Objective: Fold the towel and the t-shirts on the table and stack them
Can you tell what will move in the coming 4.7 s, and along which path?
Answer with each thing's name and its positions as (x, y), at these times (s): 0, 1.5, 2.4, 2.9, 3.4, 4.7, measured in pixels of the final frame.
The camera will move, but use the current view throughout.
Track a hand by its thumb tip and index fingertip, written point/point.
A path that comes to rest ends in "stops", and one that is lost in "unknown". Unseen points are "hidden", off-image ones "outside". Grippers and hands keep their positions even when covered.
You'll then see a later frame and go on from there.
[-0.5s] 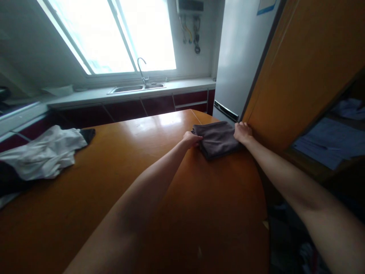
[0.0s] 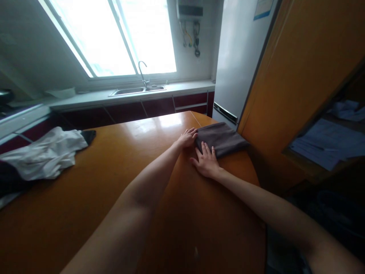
white t-shirt: (47, 153) (47, 153) (47, 153) (51, 158) (101, 168) (132, 162)
left hand: (197, 134)/(198, 130) (128, 185)/(127, 174) (84, 185)/(87, 176) (73, 179)/(68, 173) (115, 187)/(116, 194) (86, 184)/(84, 174)
right hand: (189, 161)/(195, 150) (129, 193)/(128, 182) (133, 193)/(132, 185) (133, 192)/(131, 184) (139, 182)/(136, 172) (158, 163)/(155, 159)

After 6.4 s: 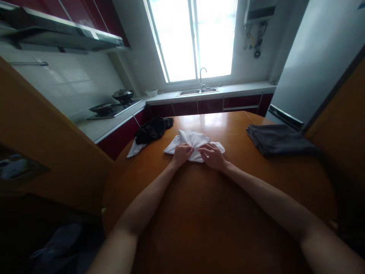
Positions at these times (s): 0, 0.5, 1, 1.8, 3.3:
white t-shirt: (194, 144) (192, 144) (194, 147) (199, 145) (208, 176)
left hand: (193, 149)/(194, 150) (202, 156)/(206, 156) (179, 142)/(176, 138) (200, 159)/(210, 160) (184, 160)/(182, 158)
right hand: (201, 153)/(196, 153) (208, 147)/(207, 143) (208, 149)/(208, 151) (213, 141)/(215, 132) (229, 160)/(231, 158)

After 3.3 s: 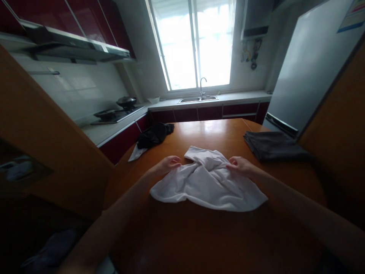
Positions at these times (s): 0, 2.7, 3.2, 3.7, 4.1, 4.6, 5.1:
white t-shirt: (206, 181) (205, 186) (203, 182) (203, 176) (203, 177) (205, 175) (204, 173)
left hand: (183, 165)/(181, 163) (169, 146)/(169, 145) (181, 137)/(179, 135) (175, 132)/(173, 131) (175, 133)/(175, 131) (179, 130)/(180, 128) (187, 132)/(184, 130)
right hand: (226, 166)/(228, 164) (232, 143)/(231, 141) unknown

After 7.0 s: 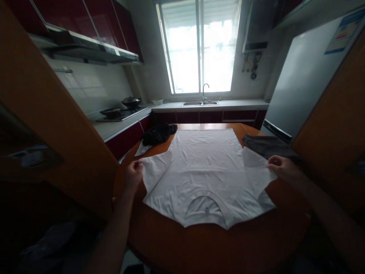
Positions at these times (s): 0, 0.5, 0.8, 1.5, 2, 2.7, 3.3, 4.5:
left hand: (143, 164)/(143, 162) (140, 187)/(139, 179) (169, 221)/(175, 216) (187, 227)/(191, 225) (186, 222)/(189, 228) (204, 180)/(207, 170) (209, 185)/(210, 173) (187, 176)/(185, 165)
right hand: (267, 166)/(268, 165) (294, 177)/(291, 179) (248, 213)/(246, 211) (232, 226)/(224, 223) (231, 224)/(228, 230) (214, 184)/(212, 171) (227, 183)/(229, 172) (232, 171)/(237, 163)

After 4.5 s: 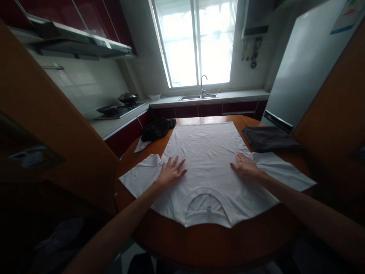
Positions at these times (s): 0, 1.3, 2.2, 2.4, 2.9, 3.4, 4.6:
left hand: (186, 169)/(184, 159) (186, 142)/(185, 138) (185, 131)/(183, 129) (203, 132)/(204, 128) (191, 127)/(190, 124) (183, 125)/(179, 124) (196, 217)/(208, 195)
right hand: (231, 163)/(236, 154) (227, 139)/(232, 135) (219, 131)/(222, 127) (204, 133)/(203, 129) (215, 125)/(218, 122) (223, 123)/(226, 120) (222, 210)/(210, 192)

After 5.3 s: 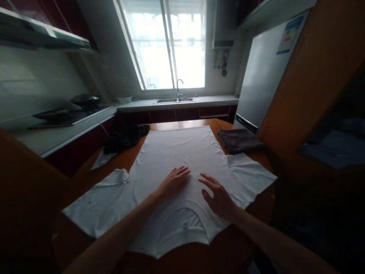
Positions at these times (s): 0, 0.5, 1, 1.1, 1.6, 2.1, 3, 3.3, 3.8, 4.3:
left hand: (188, 181)/(193, 173) (192, 192)/(195, 177) stops
right hand: (204, 193)/(196, 181) (209, 189)/(206, 174) (234, 169)/(232, 161) (253, 162)/(252, 156) (268, 171)/(269, 172) (267, 169)/(268, 171) (223, 149)/(222, 150) (218, 150)/(216, 151) (213, 159)/(212, 159) (210, 161)/(210, 160)

